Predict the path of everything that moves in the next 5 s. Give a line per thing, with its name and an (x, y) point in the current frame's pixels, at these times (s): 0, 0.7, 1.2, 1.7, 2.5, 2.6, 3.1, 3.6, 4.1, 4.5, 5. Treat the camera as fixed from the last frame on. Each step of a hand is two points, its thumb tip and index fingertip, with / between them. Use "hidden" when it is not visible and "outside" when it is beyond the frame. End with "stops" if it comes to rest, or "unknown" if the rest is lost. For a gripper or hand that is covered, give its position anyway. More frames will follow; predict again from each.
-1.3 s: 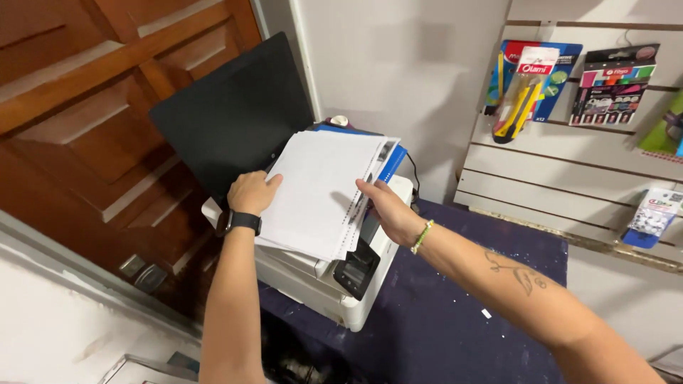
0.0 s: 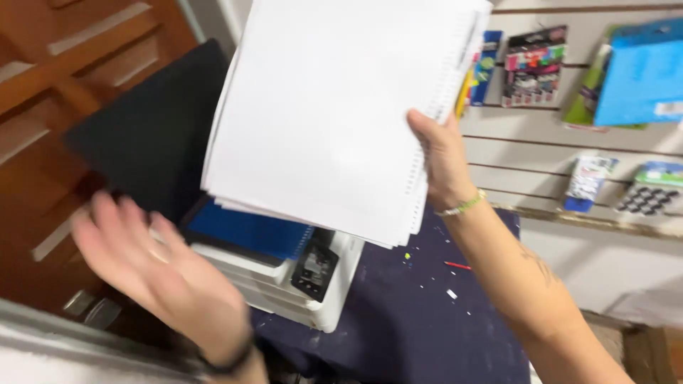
stack of punched white paper with blue cover: (336, 112) (443, 228) (465, 289) (461, 298) (462, 231) (463, 234) (459, 195) (448, 229) (451, 224) (457, 221) (457, 221)
bunch of blue plastic binding covers: (252, 227) (252, 227) (252, 227) (252, 227) (252, 227) (252, 227) (252, 227) (252, 227) (252, 227) (278, 189) (290, 186)
left hand: (168, 250)/(121, 217) (431, 245)/(407, 234) (480, 346)/(492, 343) (432, 287)/(408, 273) (428, 243)/(413, 230) (430, 247)/(419, 237) (440, 211)/(421, 208) (433, 246)/(422, 244) (448, 273)/(435, 252) (411, 341)/(406, 321) (381, 350)/(378, 325)
right hand: (407, 121)/(414, 92) (475, 242)/(473, 232) (506, 293)/(487, 296) (485, 308)/(491, 290) (492, 250)/(507, 234) (491, 252)/(504, 236) (483, 188)/(487, 174) (449, 213)/(443, 194) (431, 202)/(430, 191) (333, 174)/(341, 182) (330, 177)/(335, 170)

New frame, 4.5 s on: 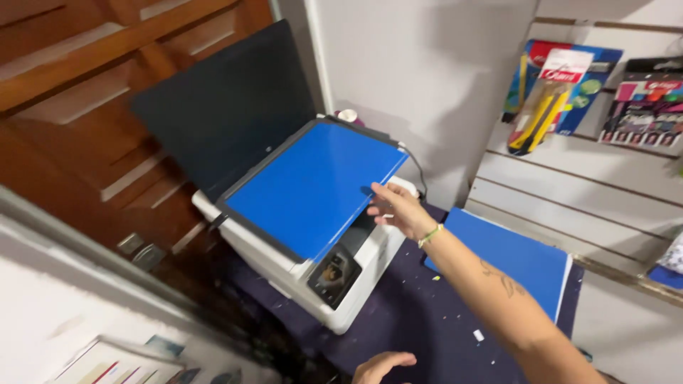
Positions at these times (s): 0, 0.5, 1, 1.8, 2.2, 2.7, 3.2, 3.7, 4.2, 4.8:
bunch of blue plastic binding covers: (317, 187) (326, 188) (337, 190) (360, 190) (440, 181) (634, 286) (600, 311) (511, 225) (506, 236) (504, 255)
left hand: (413, 383)/(414, 359) outside/(382, 358) outside/(373, 359) outside/(381, 360) (392, 323)/(409, 307) (505, 249)/(481, 205) (503, 251)/(492, 209) (447, 213)/(440, 204) (438, 227)/(438, 216) (457, 239)/(454, 228)
right hand: (374, 184)/(381, 195) (370, 187)/(377, 180) (373, 189)/(385, 181) (396, 187)/(397, 183) (484, 201)/(472, 193) (594, 248)/(582, 234) (641, 285)/(585, 254) (665, 308)/(592, 262) (571, 291)/(584, 280) (557, 274)/(566, 262)

